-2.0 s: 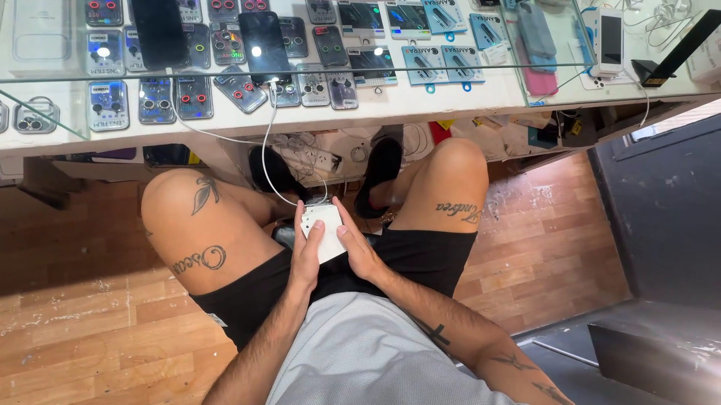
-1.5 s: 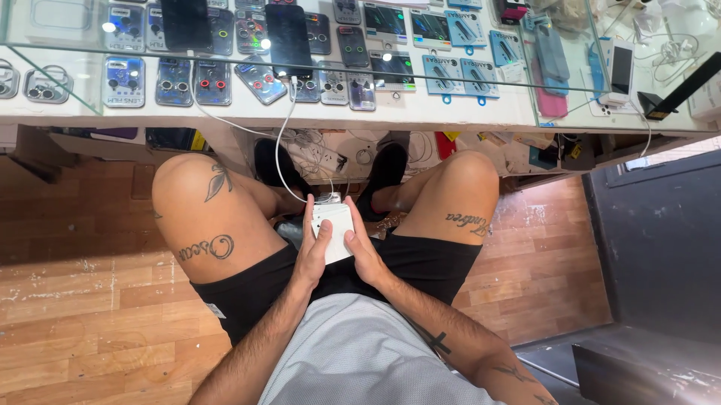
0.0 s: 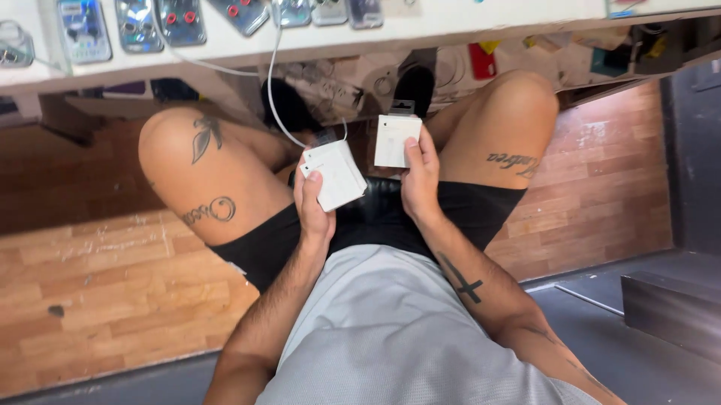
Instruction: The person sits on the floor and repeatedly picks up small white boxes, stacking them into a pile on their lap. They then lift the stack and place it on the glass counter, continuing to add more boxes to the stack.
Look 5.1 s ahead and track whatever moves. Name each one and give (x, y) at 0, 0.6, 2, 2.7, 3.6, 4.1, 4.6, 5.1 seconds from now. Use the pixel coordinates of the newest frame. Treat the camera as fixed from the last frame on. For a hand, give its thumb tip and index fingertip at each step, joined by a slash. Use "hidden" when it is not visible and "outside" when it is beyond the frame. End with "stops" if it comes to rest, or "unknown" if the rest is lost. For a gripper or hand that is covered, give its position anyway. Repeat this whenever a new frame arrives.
stack of small white boxes: (335, 174) (346, 178) (352, 182) (353, 173) (340, 173) (339, 178) (344, 176) (344, 173)
left hand: (314, 171)/(305, 148) (326, 177)/(329, 153) (322, 176)/(348, 151) (331, 173)/(331, 149) (318, 172)/(312, 146) (327, 173)/(312, 147) (324, 171)/(311, 151) (328, 172)/(320, 150)
right hand: (412, 139)/(416, 119) (372, 173)/(368, 133) (369, 186)/(363, 150) (375, 175)/(367, 150) (368, 167)/(371, 141) (374, 165)/(371, 140) (368, 173)/(371, 148) (373, 166)/(375, 141)

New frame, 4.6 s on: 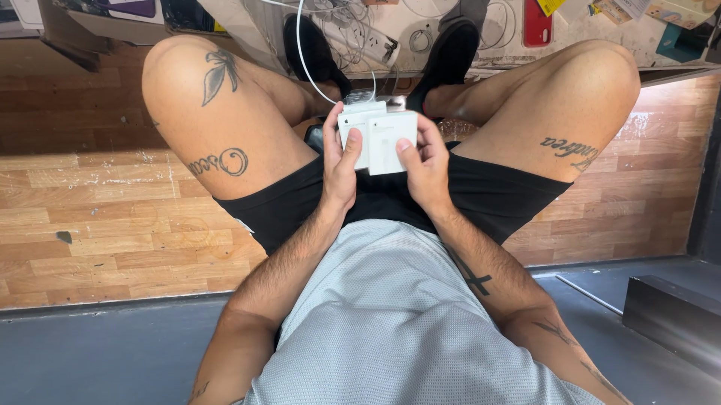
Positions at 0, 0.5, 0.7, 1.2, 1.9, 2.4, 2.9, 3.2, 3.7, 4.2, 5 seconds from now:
stack of small white boxes: (373, 138) (373, 136) (373, 142) (369, 137) (358, 137) (373, 148) (373, 140) (385, 132) (361, 137) (373, 139) (375, 132)
left hand: (353, 130)/(339, 105) (357, 133)/(350, 105) (364, 136)/(353, 108) (366, 134)/(339, 105) (350, 128)/(335, 105) (373, 141)/(357, 110) (375, 126)/(350, 95) (372, 136)/(344, 95) (348, 139)/(349, 109) (362, 141)/(349, 109) (367, 134)/(346, 104)
right hand: (401, 139)/(408, 111) (405, 131)/(411, 102) (403, 133)/(399, 106) (383, 149)/(393, 110) (455, 112)/(466, 87) (408, 134)/(407, 103) (375, 162)/(392, 111) (405, 135)/(407, 112) (451, 116)/(452, 98) (407, 132)/(406, 101) (425, 129)/(430, 104)

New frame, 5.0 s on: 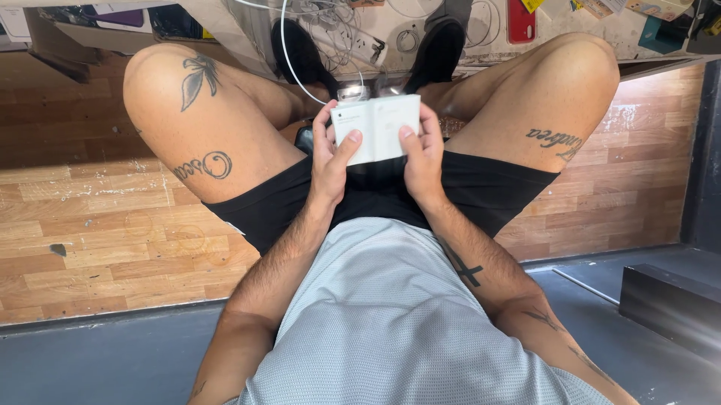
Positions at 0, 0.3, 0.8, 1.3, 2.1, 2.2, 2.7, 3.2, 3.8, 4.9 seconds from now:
stack of small white boxes: (363, 130) (348, 129) (356, 135) (359, 132) (357, 129) (357, 132) (372, 136) (381, 137) (372, 146) (318, 120)
left hand: (354, 132)/(333, 104) (340, 128)/(333, 105) (349, 135)/(336, 107) (351, 132)/(332, 106) (336, 130)/(326, 98) (340, 130)/(331, 98) (366, 138)/(356, 100) (378, 134)/(367, 97) (369, 146)/(347, 107) (314, 118)/(290, 92)
right hand: (411, 125)/(415, 101) (425, 117)/(439, 93) (389, 126)/(381, 104) (373, 141)/(382, 114) (391, 130)/(399, 104) (389, 133)/(394, 108) (407, 138)/(406, 113) (414, 135)/(416, 107) (404, 144)/(403, 103) (351, 113)/(345, 84)

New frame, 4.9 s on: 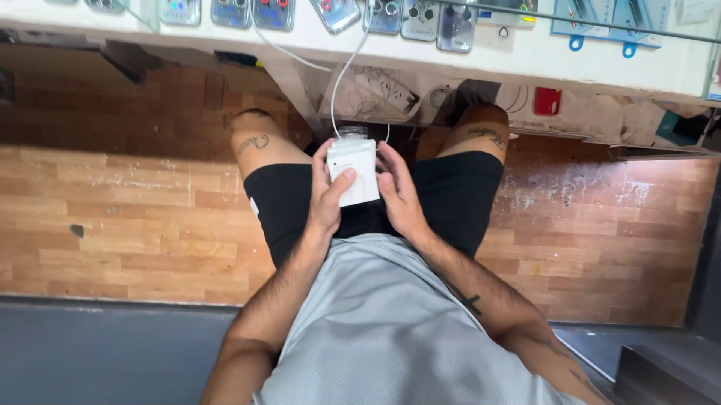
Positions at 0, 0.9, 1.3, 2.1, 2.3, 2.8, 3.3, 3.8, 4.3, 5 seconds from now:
stack of small white boxes: (354, 171) (386, 173) (398, 188) (397, 196) (401, 191) (378, 186) (386, 188) (397, 185) (388, 183) (384, 186)
left hand: (351, 169)/(332, 140) (382, 173)/(379, 144) (396, 191)/(394, 168) (399, 192)/(386, 152) (393, 183)/(392, 149) (379, 177)/(384, 163) (389, 182)/(374, 152) (388, 179)/(376, 147) (386, 184)/(384, 157) (387, 184)/(373, 151)
right hand: (386, 173)/(383, 143) (479, 182)/(482, 166) (424, 194)/(444, 163) (405, 214)/(426, 173) (426, 198)/(426, 177) (442, 185)/(448, 162) (427, 200)/(428, 169) (423, 193)/(427, 176) (426, 188)/(432, 168) (425, 207)/(432, 173)

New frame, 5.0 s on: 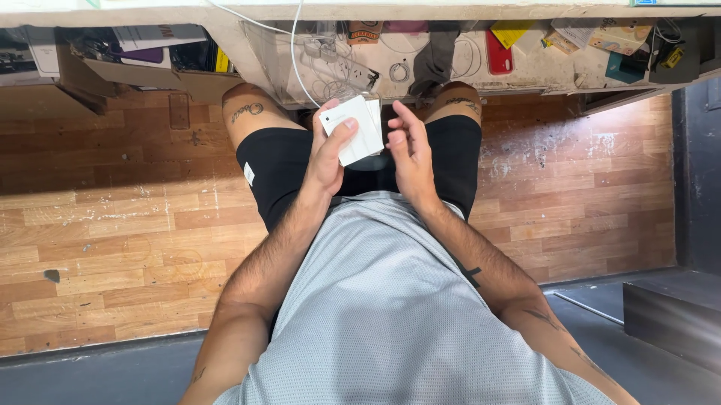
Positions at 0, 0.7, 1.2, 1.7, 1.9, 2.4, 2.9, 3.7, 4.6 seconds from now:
stack of small white boxes: (353, 130) (349, 126) (362, 130) (359, 135) (360, 133) (357, 90) outside outside outside
left hand: (353, 121)/(336, 101) (351, 122)/(333, 98) (359, 131)/(350, 105) (362, 132)/(345, 102) (362, 130)/(342, 102) (378, 104)/(335, 34) outside outside outside
right hand: (394, 134)/(396, 105) (420, 115)/(419, 103) (397, 133)/(400, 109) (400, 133)/(395, 111) (387, 145)/(391, 105) (370, 119)/(387, 49) outside outside outside

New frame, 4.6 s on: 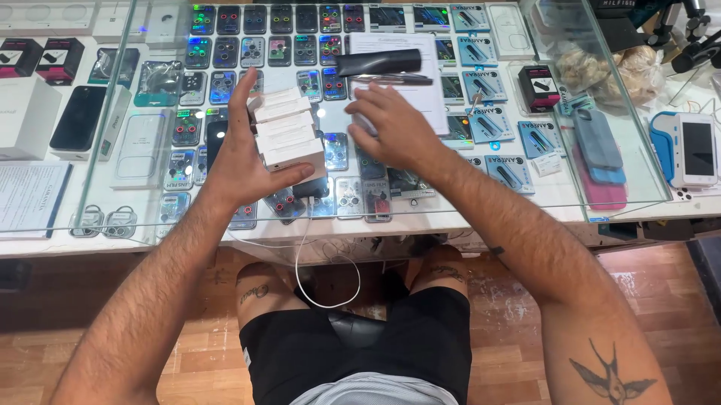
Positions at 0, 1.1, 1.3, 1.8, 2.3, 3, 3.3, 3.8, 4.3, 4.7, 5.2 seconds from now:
stack of small white boxes: (288, 135) (327, 51) (324, 48) (326, 49) (319, 52) (336, 63) (335, 63) (331, 58) (328, 55) (330, 53) (322, 52)
white printed warranty pad: (400, 88) (441, 53) stops
long black case: (379, 62) (400, 14) stops
dark metallic pen: (392, 79) (429, 41) stops
left hand: (312, 170)/(255, 74) (338, 58)/outside (337, 67)/outside (325, 99)/outside (319, 86)/(310, 17) (337, 107)/(318, 13) (345, 111)/(318, 10) (342, 96)/(310, 14) (332, 106)/(311, 12) (328, 94)/(311, 17) (313, 83)/(309, 22)
right hand: (350, 129)/(345, 113) (338, 60)/(351, 15) (332, 75)/(347, 15) (341, 91)/(344, 35) (402, 30)/(412, 0) (361, 51)/(357, 32) (359, 46)/(354, 24) (357, 52)/(355, 12) (346, 90)/(349, 30) (350, 83)/(353, 37) (379, 47)/(381, 26)

